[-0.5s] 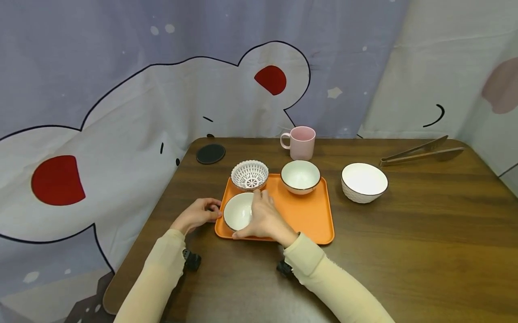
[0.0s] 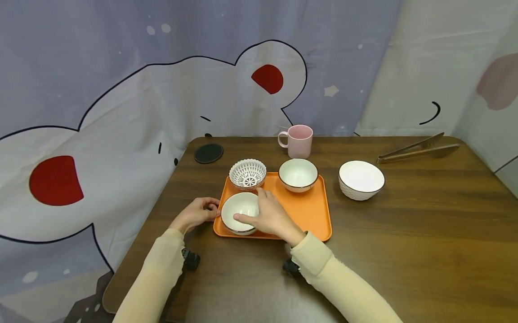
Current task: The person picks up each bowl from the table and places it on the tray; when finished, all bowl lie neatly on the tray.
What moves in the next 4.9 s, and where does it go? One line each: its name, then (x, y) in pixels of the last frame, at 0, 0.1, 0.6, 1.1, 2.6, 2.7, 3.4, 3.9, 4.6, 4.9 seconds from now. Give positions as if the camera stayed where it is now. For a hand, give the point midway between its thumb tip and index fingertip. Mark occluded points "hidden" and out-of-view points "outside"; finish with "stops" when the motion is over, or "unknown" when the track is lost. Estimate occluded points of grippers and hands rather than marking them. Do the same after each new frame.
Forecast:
right hand: (244, 200) (246, 197) (261, 194) (275, 193) (318, 181) (321, 181) (338, 178) (352, 174) (357, 177) (356, 177)

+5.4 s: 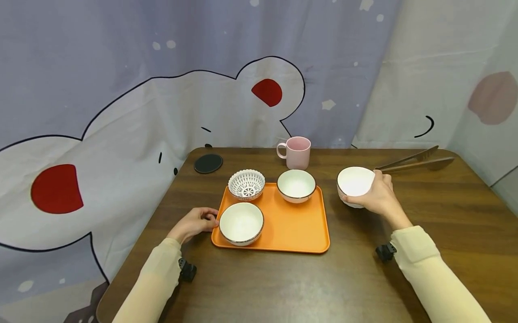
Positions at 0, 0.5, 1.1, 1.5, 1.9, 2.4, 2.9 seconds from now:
white ribbed bowl with dark rim: (357, 187) (353, 189) (343, 194) (333, 203) (323, 211) (309, 218) (298, 220)
right hand: (354, 184) (349, 187) (339, 194) (329, 204) (320, 212) (305, 219) (294, 221)

